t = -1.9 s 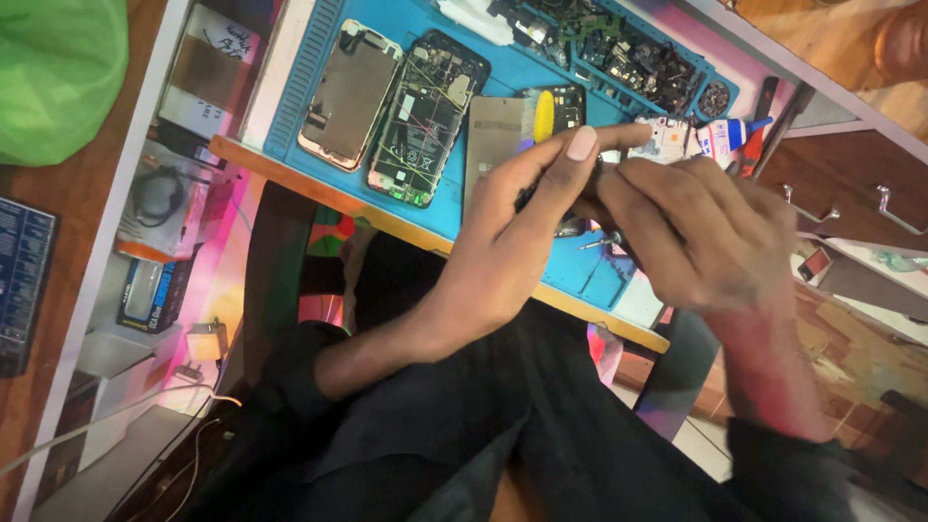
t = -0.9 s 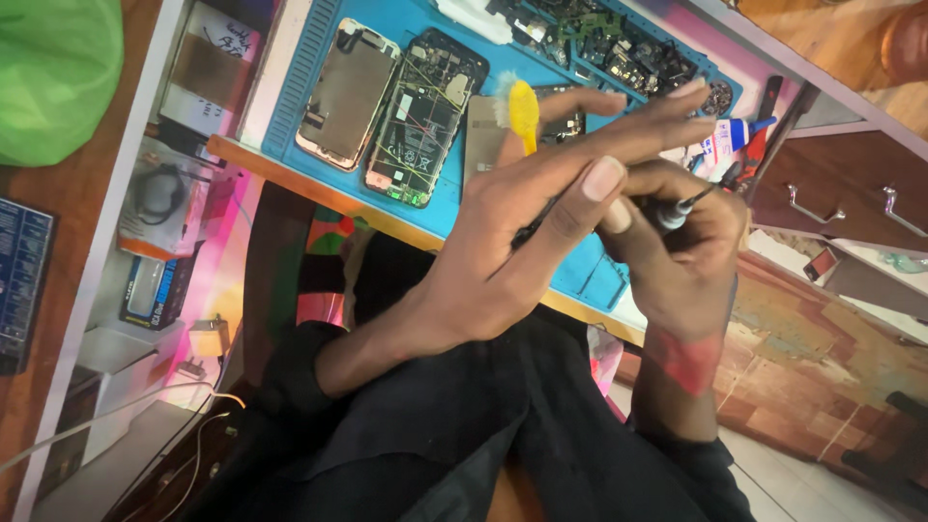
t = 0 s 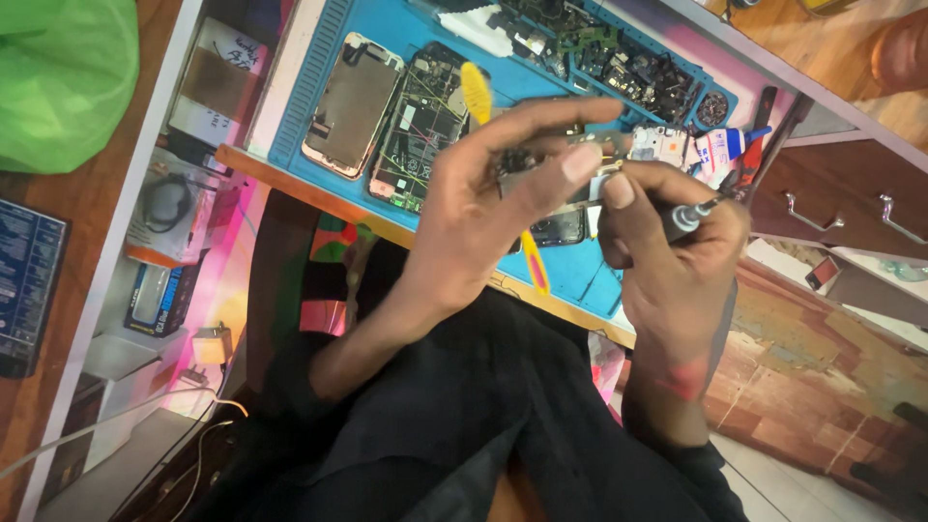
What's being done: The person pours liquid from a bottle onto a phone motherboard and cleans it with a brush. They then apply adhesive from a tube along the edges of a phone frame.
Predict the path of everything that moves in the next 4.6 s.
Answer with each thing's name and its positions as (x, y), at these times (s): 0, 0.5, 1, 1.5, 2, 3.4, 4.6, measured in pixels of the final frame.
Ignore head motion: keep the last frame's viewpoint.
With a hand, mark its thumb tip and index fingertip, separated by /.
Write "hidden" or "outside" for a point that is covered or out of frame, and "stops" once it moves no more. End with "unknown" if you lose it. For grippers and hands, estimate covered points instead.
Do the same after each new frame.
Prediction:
phone motherboard: (568, 168) (572, 174) (575, 179) (570, 168) (568, 176) (594, 189) (589, 177)
yellow and pink toothbrush: (508, 181) (489, 171) (498, 180) (498, 175) (502, 186) (515, 197) (532, 207)
black and silver precision screwdriver: (684, 219) (688, 223) (680, 234) (678, 233) (680, 243) (690, 228) (687, 212)
left hand: (582, 159)/(602, 121) (590, 195)/(579, 157) (591, 196)/(584, 169) (587, 192)/(581, 147) (588, 195)/(574, 153) (603, 206)/(603, 163) (573, 161)/(588, 139)
right hand: (619, 179)/(603, 180) (617, 182)/(616, 183) (611, 183)/(618, 178) (607, 177)/(607, 174) (608, 185)/(609, 180) (639, 188)/(634, 176) (598, 224)/(597, 198)

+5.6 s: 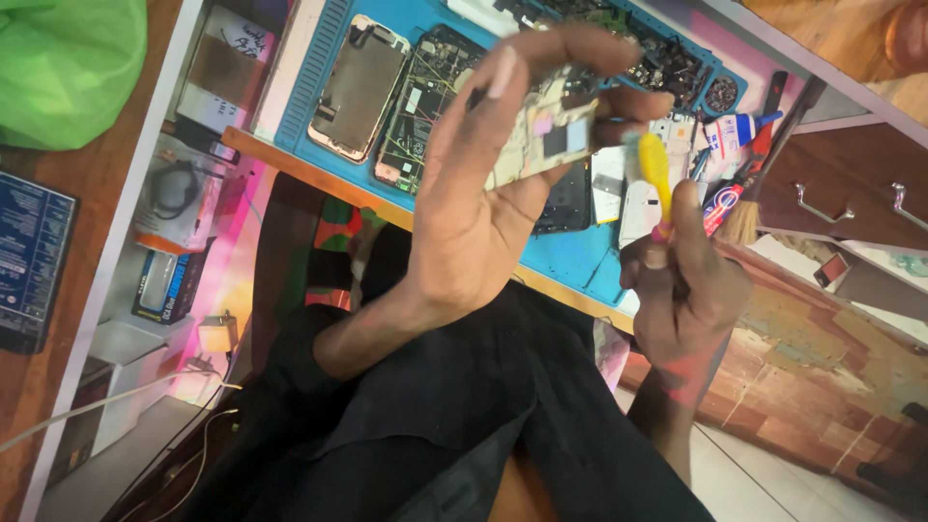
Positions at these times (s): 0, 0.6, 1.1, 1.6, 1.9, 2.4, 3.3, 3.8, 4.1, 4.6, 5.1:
phone motherboard: (539, 138) (530, 135) (538, 148) (536, 154) (514, 150) (520, 138) (492, 143) (491, 141) (483, 120) (518, 136) (490, 130)
yellow and pink toothbrush: (666, 218) (641, 213) (630, 233) (571, 235) (550, 238) (549, 202) (574, 176) (586, 232) (583, 218) (600, 172) (791, 170)
left hand: (522, 84)/(541, 51) (522, 115)/(581, 103) (506, 116)/(596, 119) (479, 79)/(596, 137) (457, 63)/(619, 130) (393, 56)/(580, 47) (400, 44)/(573, 54) (434, 47)/(561, 87) (396, 19)/(535, 44) (436, 32)/(582, 77) (497, 69)/(545, 44)
right hand: (654, 242)/(679, 191) (646, 231)/(647, 186) (621, 244)/(633, 207) (573, 239)/(568, 207) (555, 242)/(552, 205) (564, 218)/(558, 184) (572, 198)/(573, 156) (584, 248)/(594, 205) (587, 240)/(600, 195) (594, 217)/(609, 165) (765, 187)/(768, 173)

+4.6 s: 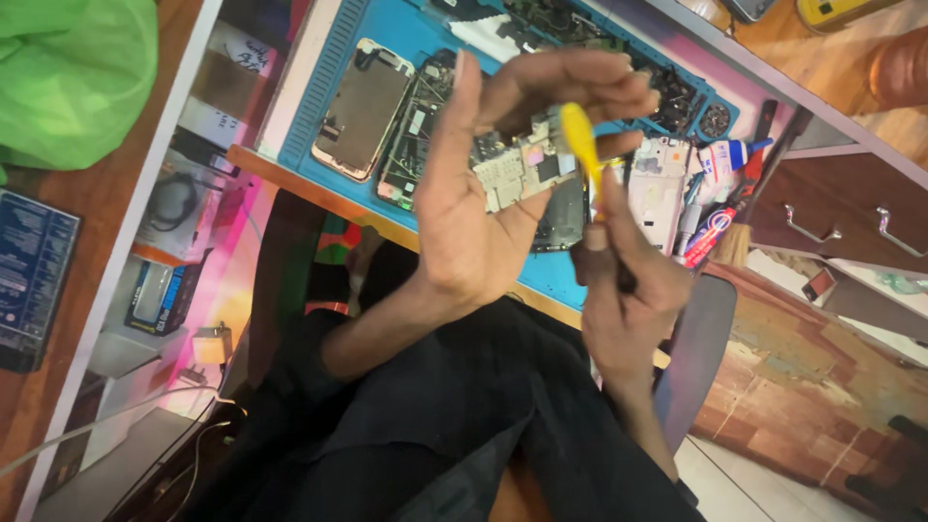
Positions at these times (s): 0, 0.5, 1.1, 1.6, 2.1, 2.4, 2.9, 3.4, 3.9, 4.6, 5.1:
phone motherboard: (522, 162) (495, 156) (440, 148) (433, 151) (543, 169) (627, 208) (678, 213) (677, 192) (668, 188) (673, 186) (701, 167)
yellow and pink toothbrush: (599, 196) (773, 197) (857, 128) (858, 74) (881, 78) stops
silver phone frame with black rim: (655, 196) (655, 196) (655, 196) (655, 196) (655, 196) (655, 196) (655, 196) (667, 217) (658, 214) (679, 202) (688, 186)
left hand: (446, 66)/(582, 110) (502, 101)/(547, 78) (483, 162)/(483, 119) (470, 149)/(473, 112) (584, 178)/(592, 143) (626, 231)/(667, 168) (658, 251)/(688, 160) (651, 224)/(671, 139) (643, 223)/(656, 133) (584, 143)/(639, 146) (577, 122)/(667, 138)
right hand: (592, 236)/(606, 187) (754, 209)/(756, 196) (837, 148)/(885, 107) (830, 100)/(890, 50) (769, 170)/(759, 160) (655, 232)/(678, 186) (703, 239)/(715, 206) (674, 239)/(709, 206) (684, 233)/(700, 214) (725, 208)/(734, 206) (713, 216)/(766, 183)

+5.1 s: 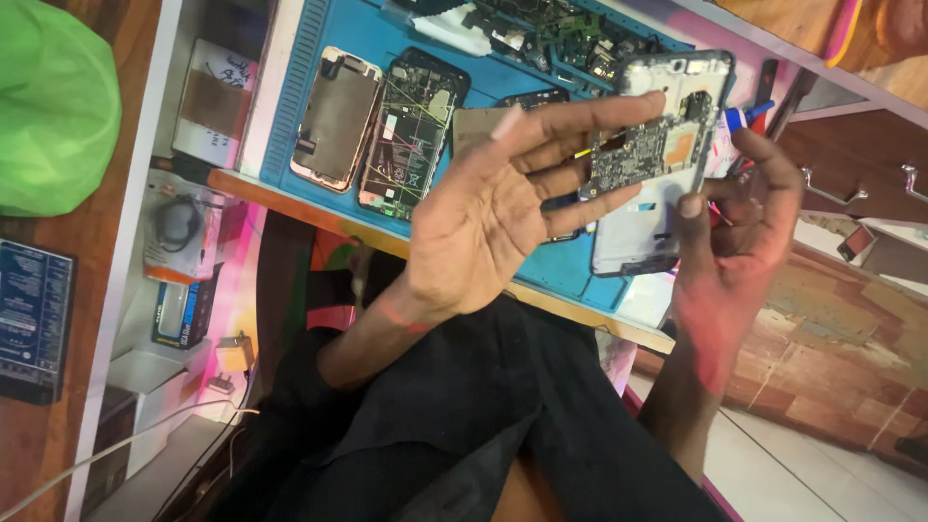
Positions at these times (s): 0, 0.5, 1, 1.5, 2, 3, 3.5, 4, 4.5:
phone motherboard: (642, 154) (676, 169) (642, 110) (612, 99) (599, 97) (577, 106) (565, 116) (586, 157) (584, 159)
silver phone frame with black rim: (660, 165) (682, 174) (606, 156) (581, 156) (581, 166) (570, 172) (566, 175) (571, 211) (568, 209)
left hand: (505, 121)/(608, 125) (563, 192)/(590, 170) (586, 164)/(608, 107) (578, 154)/(610, 76) (563, 142)/(587, 73) (535, 118)/(564, 62) (547, 152)/(550, 18) (551, 155)/(573, 102) (552, 154)/(555, 133)
right hand: (689, 195)/(743, 154) (690, 198)/(735, 178) (635, 190)/(673, 160) (618, 192)/(652, 144) (624, 200)/(645, 149) (617, 203)/(635, 154) (637, 204)/(636, 145) (621, 154)/(620, 128) (617, 157)/(620, 151)

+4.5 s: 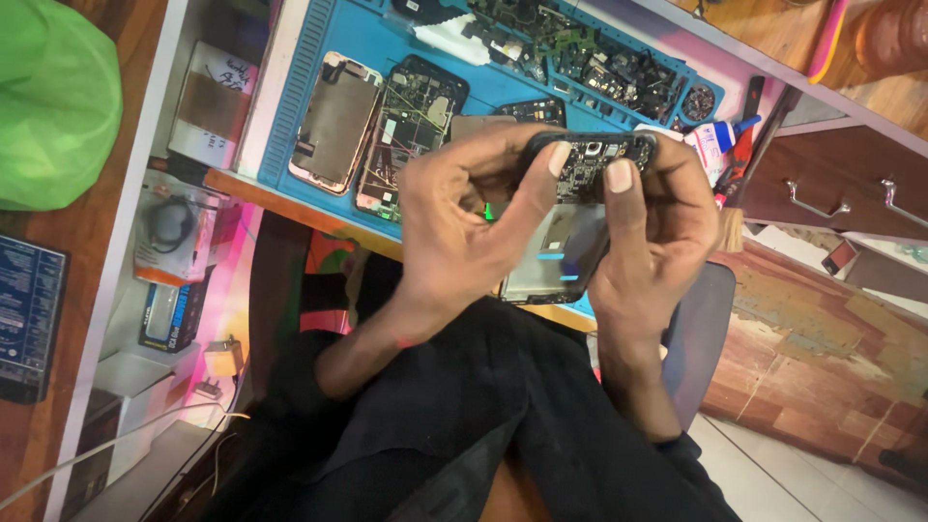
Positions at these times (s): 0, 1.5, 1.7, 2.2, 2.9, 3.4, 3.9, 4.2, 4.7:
phone motherboard: (592, 165) (603, 165) (615, 123) (576, 122) (570, 122) (565, 149) (567, 139) (568, 144) (518, 212)
silver phone frame with black rim: (571, 215) (577, 194) (588, 167) (571, 191) (561, 181) (540, 204) (545, 191) (545, 200) (510, 268)
left hand: (562, 159)/(565, 139) (562, 175)/(571, 144) (564, 143)/(581, 105) (564, 162)/(549, 91) (524, 157)/(532, 101) (549, 189)/(546, 132) (529, 170)/(554, 129) (520, 176)/(566, 124) (493, 235)/(533, 177)
right hand: (623, 164)/(626, 158) (576, 167)/(620, 152) (591, 139)/(642, 91) (572, 167)/(616, 109) (575, 162)/(608, 119) (574, 162)/(586, 124) (575, 167)/(649, 119) (578, 169)/(655, 116) (536, 232)/(572, 165)

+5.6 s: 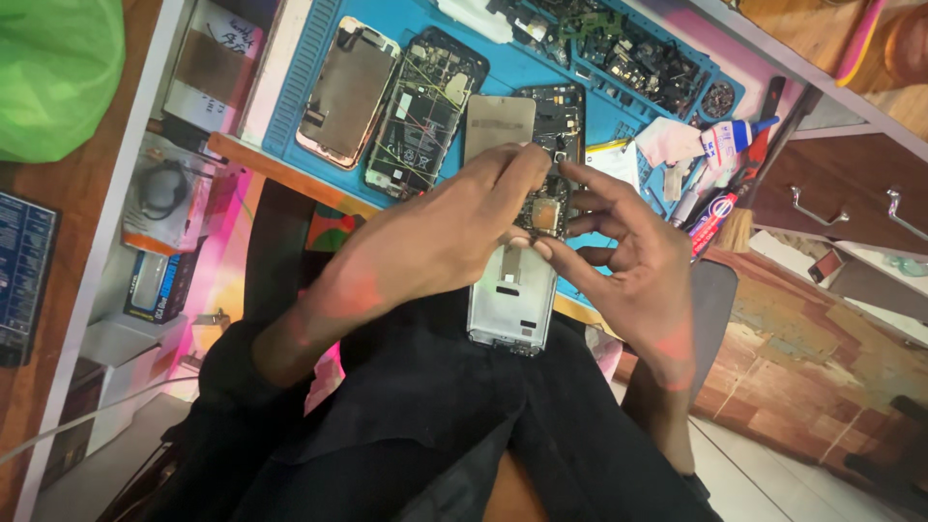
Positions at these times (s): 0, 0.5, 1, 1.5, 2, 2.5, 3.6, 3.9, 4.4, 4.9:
phone motherboard: (531, 207) (535, 202) (535, 212) (534, 219) (538, 226) (537, 217) (528, 226) (528, 227) (526, 215) (530, 211)
silver phone frame with black rim: (519, 258) (523, 258) (522, 266) (521, 270) (523, 277) (520, 271) (513, 279) (512, 279) (513, 268) (517, 266)
left hand: (517, 238)/(529, 175) (520, 241)/(512, 184) (507, 246)/(499, 190) (504, 266)/(519, 145) (504, 278)/(533, 168) (500, 210)/(506, 181) (475, 216)/(488, 167) (477, 212)/(496, 167) (496, 231)/(504, 170) (493, 248)/(508, 169)
right hand: (542, 249)/(567, 167) (552, 249)/(580, 170) (547, 252)/(573, 170) (520, 254)/(523, 202) (531, 258)/(534, 210) (517, 256)/(567, 153) (520, 254)/(530, 181) (519, 255)/(530, 184) (519, 251)/(541, 198) (520, 244)/(545, 208)

